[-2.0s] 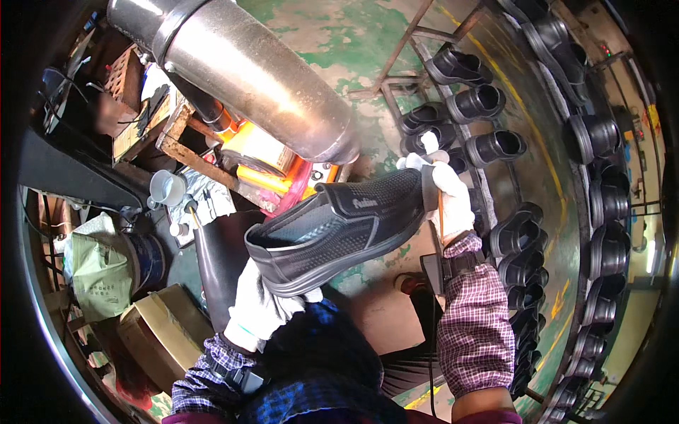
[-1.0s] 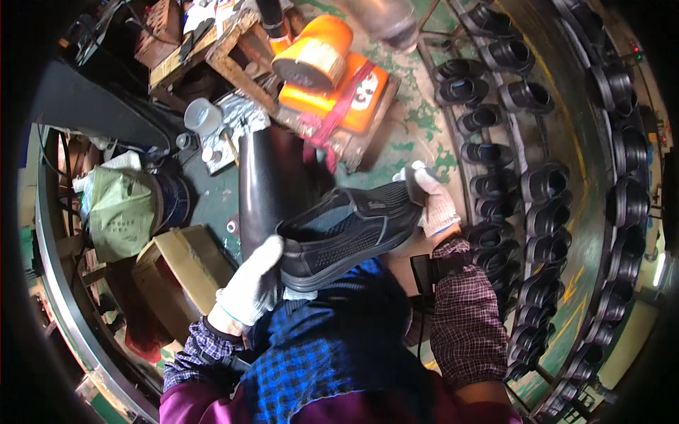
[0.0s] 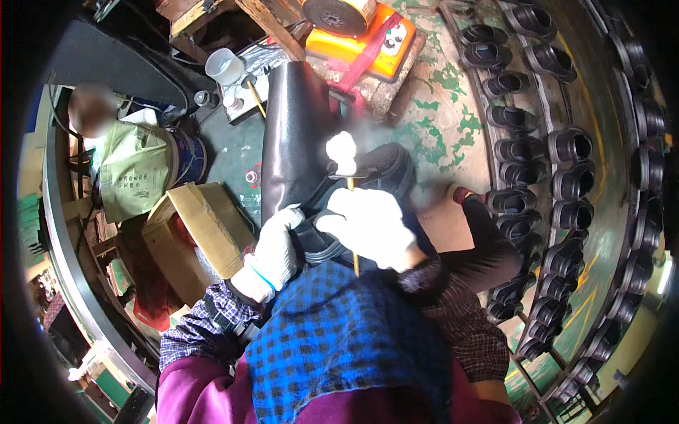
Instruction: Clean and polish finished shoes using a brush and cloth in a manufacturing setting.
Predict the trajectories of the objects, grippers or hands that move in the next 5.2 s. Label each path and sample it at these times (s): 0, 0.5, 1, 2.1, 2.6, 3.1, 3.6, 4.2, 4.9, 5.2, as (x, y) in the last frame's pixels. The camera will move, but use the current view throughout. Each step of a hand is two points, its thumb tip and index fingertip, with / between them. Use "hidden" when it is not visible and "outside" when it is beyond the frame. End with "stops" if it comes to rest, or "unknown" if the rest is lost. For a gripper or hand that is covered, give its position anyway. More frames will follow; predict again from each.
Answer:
black slip-on shoe: (345, 201) (335, 217) (330, 196) (326, 223) (338, 219) (338, 216) (396, 201) (553, 121) (559, 100) (559, 100)
black slip-on shoe: (570, 145) (570, 145) (570, 145) (570, 145) (570, 145) (570, 145) (570, 145) (570, 145) (573, 139) (547, 141)
wooden stick with white swab: (349, 182) (383, 171) (431, 186) (354, 219) (347, 234) (465, 197) (371, 216) (602, 134) (576, 150) (556, 158)
small dark grey pad: hidden hidden (417, 193) (367, 264) (368, 281) (457, 215) (350, 255) hidden hidden hidden
left hand: (299, 216)/(317, 204) (296, 223)/(313, 203) (288, 237)/(256, 168) (290, 258)/(282, 216) (285, 258)/(281, 212) (283, 262)/(268, 209) (343, 222)/(336, 193) (379, 192)/(382, 182) (337, 184)/(345, 178) (370, 206)/(371, 190)
right hand: (327, 220)/(337, 219) (353, 195)/(366, 192) (424, 176)/(417, 172) (356, 254)/(357, 249) (359, 270)/(355, 268) (459, 203)/(452, 200) (351, 245)/(354, 243) (577, 151)/(578, 143) (562, 138)/(564, 147) (533, 154)/(539, 163)

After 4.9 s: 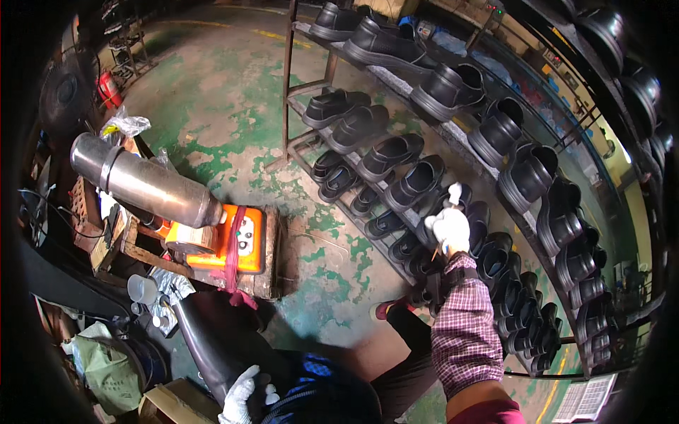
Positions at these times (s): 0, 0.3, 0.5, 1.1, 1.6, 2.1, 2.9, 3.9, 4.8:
black slip-on shoe: (443, 207) (411, 239) (348, 301) (298, 345) (274, 269) (266, 278) (298, 287) (264, 391) (262, 392)
wooden stick with white swab: (449, 217) (424, 252) (387, 317) (361, 278) (332, 204) (331, 216) (371, 248) (318, 336) (322, 339)
small dark grey pad: hidden hidden hidden (350, 298) (321, 210) (324, 217) (362, 242) hidden (309, 359)
left hand: (249, 379)/(258, 369) (278, 387)/(281, 370) (298, 381)/(294, 359) (248, 387)/(263, 345) (211, 288)/(228, 272) (215, 308)/(240, 298) (219, 297)/(247, 293) outside/(219, 393) outside/(212, 394)
right hand: (429, 220)/(437, 223) (400, 266)/(410, 268) (352, 351)/(361, 344) (358, 283)/(348, 274) (325, 195)/(319, 185) (323, 202)/(318, 192) (365, 227)/(352, 225) (294, 329)/(302, 326) (306, 344)/(312, 349)

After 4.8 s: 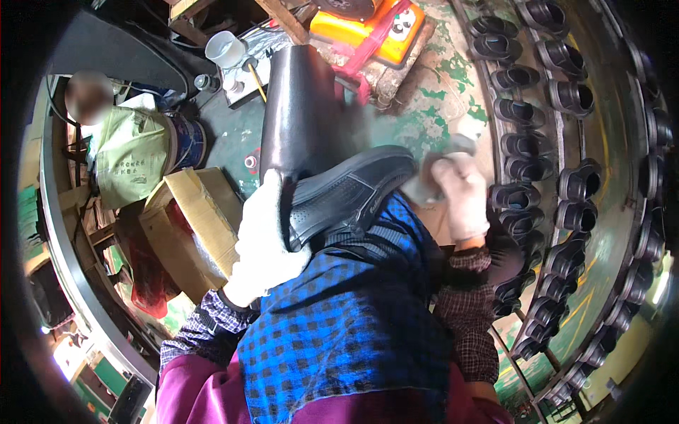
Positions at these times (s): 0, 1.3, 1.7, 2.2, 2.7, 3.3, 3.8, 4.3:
black slip-on shoe: (345, 196) (339, 184) (373, 177) (458, 203) (592, 153) (578, 142) stops
black slip-on shoe: (580, 180) (580, 180) (580, 180) (580, 180) (580, 180) (581, 180) (451, 175) (421, 150)
wooden stick with white swab: (458, 164) (492, 152) (517, 193) (427, 202) (598, 153) (581, 198) (481, 214) (533, 125)
small dark grey pad: (426, 180) (448, 179) (484, 215) hidden hidden hidden hidden (517, 128)
left hand: (296, 238)/(275, 175) (275, 223)/(275, 167) (303, 182)/(333, 188) (416, 186)/(425, 209) (387, 168)/(395, 187) (360, 168)/(374, 178) (428, 179)/(446, 211) (367, 163)/(389, 136)
right hand: (437, 160)/(437, 170) (455, 160)/(464, 169) (492, 203)/(486, 182) (404, 239)/(410, 233) (576, 161)/(584, 163) (568, 191)/(570, 197) (438, 220)/(453, 225) (530, 122)/(525, 107)

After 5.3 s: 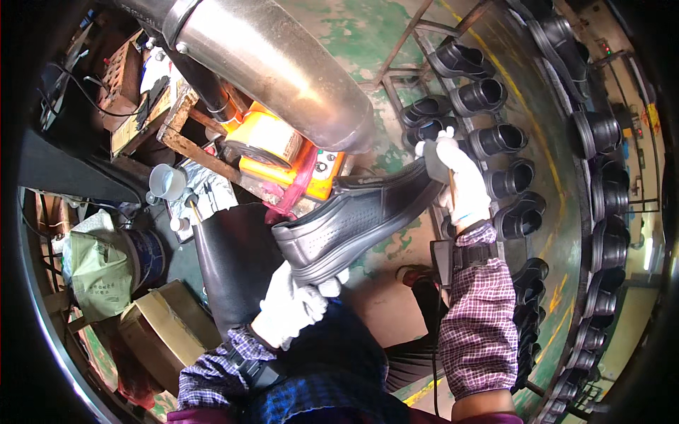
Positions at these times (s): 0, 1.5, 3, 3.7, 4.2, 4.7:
black slip-on shoe: (355, 220) (356, 242) (290, 354) (289, 332) (289, 339) (286, 341)
wooden stick with white swab: (451, 170) (440, 230) (381, 286) (369, 348) (309, 353) (313, 345)
small dark grey pad: (435, 162) (434, 227) hidden (340, 346) (305, 384) (303, 374)
left hand: (304, 252)/(338, 250) (281, 243)/(321, 248) (253, 384)/(269, 366) (254, 349)/(272, 324) (268, 357)/(274, 323) (264, 358)/(268, 326)
right hand: (445, 145)/(435, 136) (445, 215)/(431, 213) (364, 275)/(373, 268) (349, 344)/(347, 333) (299, 379)/(311, 373) (300, 366)/(303, 363)

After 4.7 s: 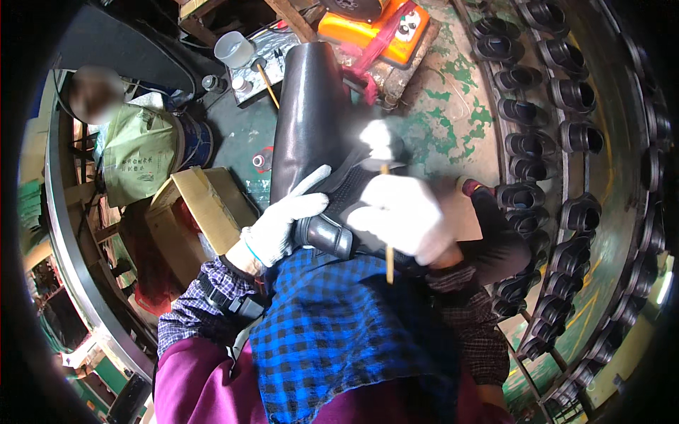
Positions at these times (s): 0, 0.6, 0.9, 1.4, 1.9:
black slip-on shoe: (342, 204) (344, 194) (346, 200) (337, 212) (358, 165)
wooden stick with white swab: (384, 185) (418, 166) (436, 156) (402, 182) (443, 223)
small dark grey pad: (363, 228) (387, 187) (368, 177) (328, 157) (380, 196)
left hand: (318, 200)/(327, 175) (320, 190)/(330, 171) (324, 171)/(344, 167) (335, 168)/(351, 159) (316, 149)/(352, 152)
right hand: (361, 215)/(366, 212) (384, 173)/(396, 181) (360, 155)/(371, 142) (333, 183)/(339, 169) (366, 221)/(367, 195)

